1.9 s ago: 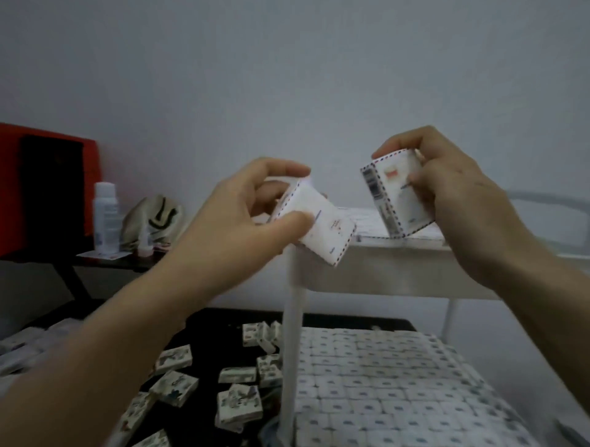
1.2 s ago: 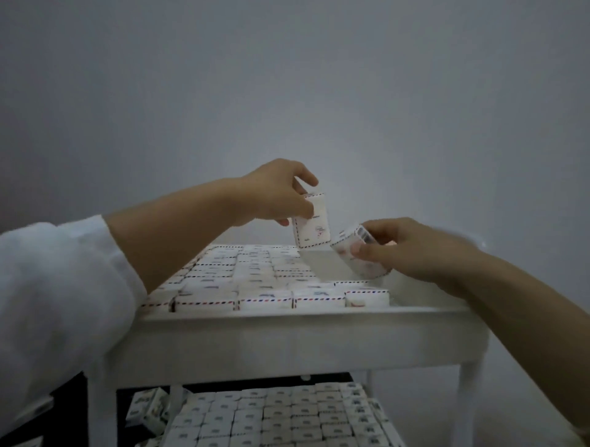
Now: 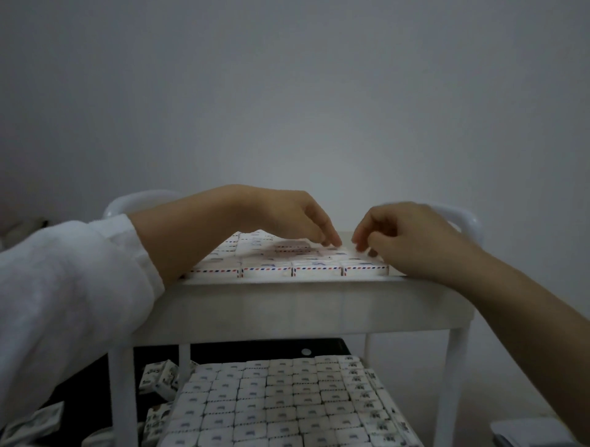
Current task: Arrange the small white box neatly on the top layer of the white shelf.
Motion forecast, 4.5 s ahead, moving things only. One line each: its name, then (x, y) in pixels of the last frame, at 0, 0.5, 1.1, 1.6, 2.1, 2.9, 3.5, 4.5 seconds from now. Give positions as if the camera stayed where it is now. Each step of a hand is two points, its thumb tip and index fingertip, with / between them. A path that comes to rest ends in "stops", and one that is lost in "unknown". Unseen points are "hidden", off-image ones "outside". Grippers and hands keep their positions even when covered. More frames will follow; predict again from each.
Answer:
small white pack with striped border: hidden hidden outside outside outside (165, 216) (322, 203) hidden
small white pack with striped border: hidden hidden (27, 383) (51, 377) (20, 370) (284, 169) (327, 241) hidden
left hand: (320, 237)/(339, 244) (32, 306)/(55, 319) outside outside outside (129, 221)/(147, 168) (320, 188)/(330, 172) (250, 185)/(258, 209)
right hand: (368, 233)/(352, 243) outside (44, 377)/(56, 362) (34, 382)/(63, 360) (20, 365)/(25, 343) (290, 173)/(313, 135) (324, 241)/(318, 231) (241, 216)/(211, 210)

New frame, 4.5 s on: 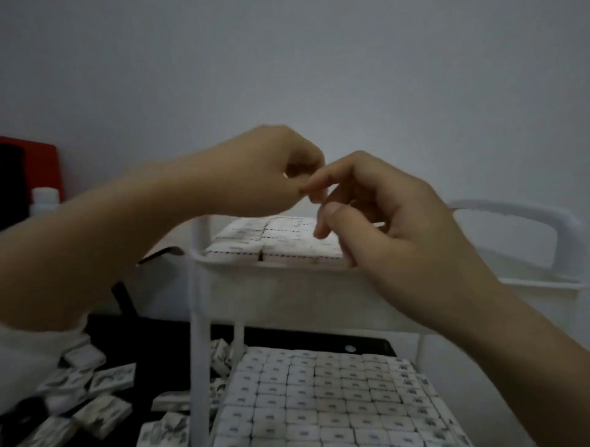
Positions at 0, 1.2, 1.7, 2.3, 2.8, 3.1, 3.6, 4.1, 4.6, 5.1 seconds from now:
small white pack with striped border: hidden outside outside outside (302, 147) (369, 194) (375, 234) hidden hidden hidden
small white pack with striped border: hidden outside outside (5, 299) (364, 159) (418, 189) (407, 199) (374, 230) hidden hidden
left hand: (322, 176)/(330, 200) outside outside outside (304, 133)/(314, 110) (375, 179)/(381, 160) (377, 233)/(381, 227) (346, 193)/(374, 215) (279, 165)/(324, 173) outside
right hand: (327, 204)/(302, 196) outside outside outside (350, 97)/(349, 136) (386, 185)/(410, 172) (409, 185)/(407, 180) (383, 228)/(361, 223) (353, 181)/(333, 167) (34, 351)/outside

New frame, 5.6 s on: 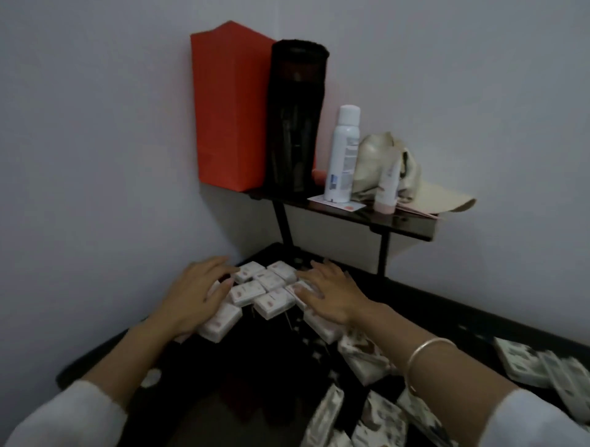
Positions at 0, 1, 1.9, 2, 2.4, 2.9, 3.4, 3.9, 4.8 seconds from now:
small white pack with striped border: (187, 327) (248, 410) (248, 408) (264, 401) hidden hidden hidden hidden hidden
small white pack with striped border: hidden (340, 365) (369, 348) (402, 355) hidden hidden hidden hidden hidden
small white pack with striped border: (212, 290) hidden (276, 372) stops
small white pack with striped border: (275, 302) (309, 351) (317, 363) stops
small white pack with striped border: (220, 321) (287, 403) (297, 434) stops
small white pack with striped border: (324, 325) (400, 390) (420, 412) stops
small white pack with striped border: (247, 293) (327, 327) (331, 333) stops
small white pack with striped border: (248, 271) (298, 316) (295, 325) stops
small white pack with striped border: (269, 280) (340, 313) (347, 320) stops
small white pack with striped border: (302, 293) (361, 339) (391, 371) (397, 376) (425, 406) stops
small pack with cartoon print: (366, 352) (458, 411) (484, 441) stops
left hand: (232, 279)/(238, 272) (301, 319)/(302, 306) (261, 427)/(262, 373) (278, 417)/(288, 351) unknown
right hand: (295, 286)/(294, 269) (346, 348)/(341, 316) (359, 355)/(368, 330) (380, 343)/(380, 305) unknown

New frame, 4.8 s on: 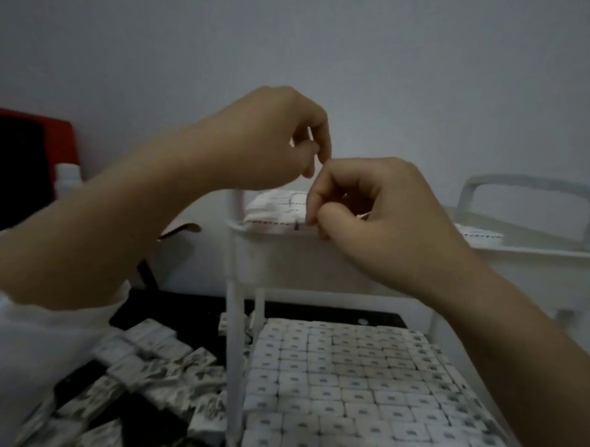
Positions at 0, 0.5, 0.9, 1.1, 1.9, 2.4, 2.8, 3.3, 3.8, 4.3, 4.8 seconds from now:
small white pack with striped border: outside outside outside outside (35, 266) (329, 120) (386, 153) (391, 184) (384, 193) hidden hidden
small white pack with striped border: (34, 381) (34, 381) (31, 384) (40, 380) (37, 247) (411, 166) (427, 202) (429, 206) (434, 175) (490, 216) (517, 245)
left hand: (315, 141)/(330, 157) outside outside outside (59, 262)/(53, 245) (335, 99)/(325, 98) (386, 145)/(379, 135) (392, 178)/(397, 166) (384, 195)/(384, 186) (375, 193)/(374, 196) (395, 183)/(411, 183)
right hand: (319, 207)/(302, 225) (87, 377)/(61, 379) (66, 368)/(32, 366) (48, 385)/(29, 360) (28, 216)/(41, 213) (393, 134)/(385, 142) (386, 188)/(385, 189) (382, 195)/(396, 202) (418, 140)/(400, 163) (487, 187)/(472, 194) (521, 217)/(484, 202)

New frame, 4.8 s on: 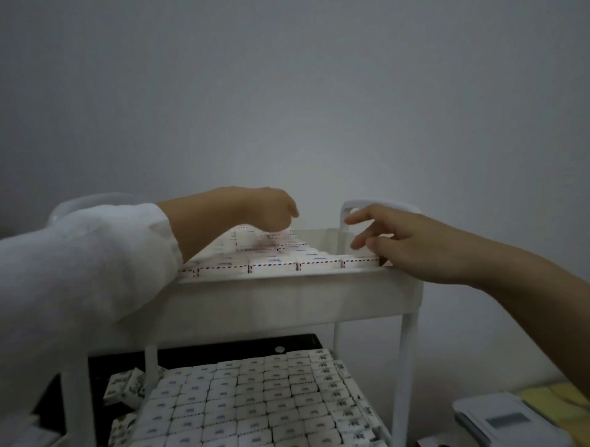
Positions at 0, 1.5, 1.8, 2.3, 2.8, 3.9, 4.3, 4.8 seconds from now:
small white pack with striped border: (364, 264) hidden hidden hidden hidden (353, 261) (379, 262) (358, 262)
small white pack with striped border: hidden outside outside outside (150, 246) (333, 228) (355, 260) (370, 257)
small white pack with striped border: hidden outside outside outside (272, 203) (404, 240) (428, 241) (432, 256)
left hand: (275, 213)/(295, 211) outside outside outside (104, 236)/(189, 210) (342, 215)/(345, 200) (353, 262)/(360, 255) (373, 268)/(365, 265)
right hand: (363, 239)/(338, 227) outside outside outside (318, 170)/(260, 164) (341, 230)/(333, 238) (366, 219)/(358, 234) (377, 238)/(374, 257)

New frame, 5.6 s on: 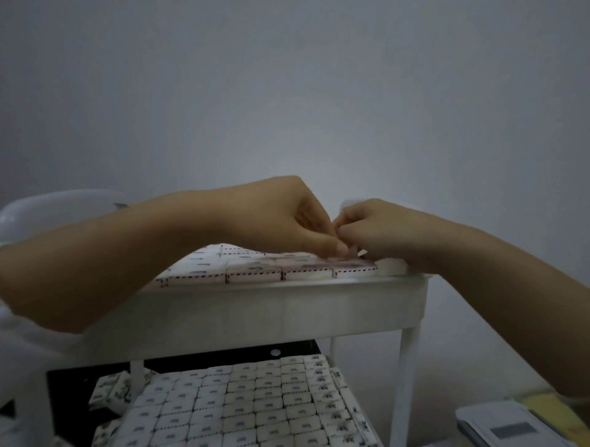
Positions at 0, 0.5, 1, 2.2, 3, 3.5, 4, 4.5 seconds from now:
small white pack with striped border: hidden hidden hidden outside outside (41, 317) (278, 168) (304, 213)
small white pack with striped border: hidden hidden hidden outside outside (283, 203) (323, 229) (327, 228)
left hand: (352, 250)/(345, 255) (262, 198)/(282, 209) outside outside outside outside/(58, 278) (274, 153)/(275, 145) (312, 201)/(309, 191)
right hand: (336, 238)/(324, 249) (345, 207)/(319, 209) outside outside outside (270, 181)/(269, 192) (317, 210)/(313, 241) (324, 205)/(315, 236)

